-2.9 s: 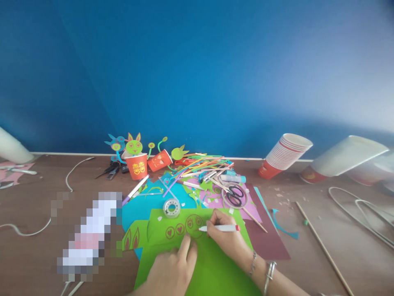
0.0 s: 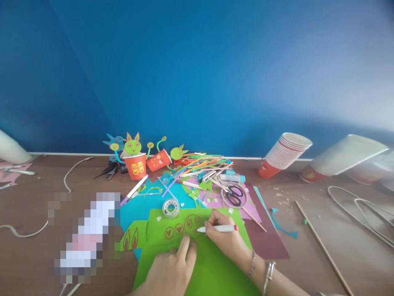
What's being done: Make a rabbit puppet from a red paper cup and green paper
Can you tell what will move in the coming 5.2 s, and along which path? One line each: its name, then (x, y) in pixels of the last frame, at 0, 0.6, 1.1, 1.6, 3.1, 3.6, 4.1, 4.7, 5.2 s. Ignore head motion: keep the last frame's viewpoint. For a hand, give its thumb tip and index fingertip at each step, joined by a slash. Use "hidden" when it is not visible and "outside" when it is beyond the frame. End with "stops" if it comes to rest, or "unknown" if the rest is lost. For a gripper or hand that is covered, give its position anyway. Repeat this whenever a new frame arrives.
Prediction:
white marker with red end: (219, 229) (218, 229) (217, 229) (218, 229) (245, 239) (212, 246) (200, 244) (191, 242) (209, 213)
red marker cap: hidden hidden hidden hidden (175, 235) hidden hidden hidden (184, 208)
left hand: (178, 262)/(191, 246) (179, 262)/(191, 246) (179, 262)/(191, 246) (179, 261)/(191, 246) (174, 208)/(188, 195) (182, 207)/(192, 187) unknown
right hand: (206, 224)/(211, 230) (205, 224)/(212, 231) (205, 225)/(212, 231) (206, 223)/(213, 229) (217, 204)/(223, 218) (188, 215)/(196, 223) unknown

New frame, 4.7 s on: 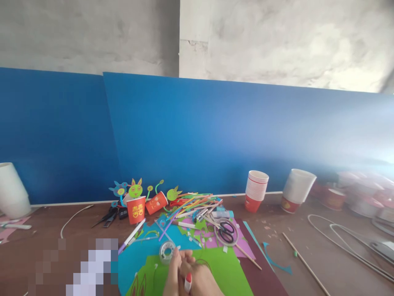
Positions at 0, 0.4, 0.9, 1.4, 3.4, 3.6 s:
white marker with red end: (188, 282) (199, 238) (203, 227) (203, 230) stops
red marker cap: hidden (180, 245) (190, 230) (188, 232) hidden hidden
green paper piece with rabbit drawings: (158, 276) (158, 276) (175, 273) (175, 273) (159, 248) (162, 252)
black-handled scissors: (224, 230) (224, 230) (222, 229) (221, 228) (195, 246) (195, 245)
left hand: (174, 245)/(189, 254) (171, 230)/(169, 227) (199, 288)/(194, 261) (195, 291)/(197, 252) (178, 234)/(184, 242) (183, 237)/(182, 233)
right hand: (182, 282)/(178, 283) (187, 238)/(191, 247) (215, 228)/(206, 216) (225, 232)/(219, 229) (189, 248)/(188, 254) (190, 246)/(189, 253)

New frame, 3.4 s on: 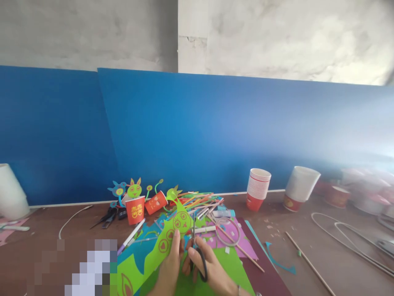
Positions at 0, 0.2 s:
left hand: (177, 234)/(185, 242) (183, 238)/(182, 233)

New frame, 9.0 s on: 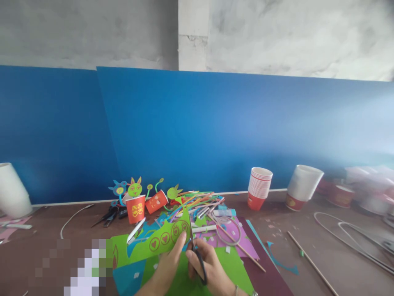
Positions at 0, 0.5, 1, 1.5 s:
green paper piece with rabbit drawings: (151, 246) (150, 243) (149, 239) (148, 236)

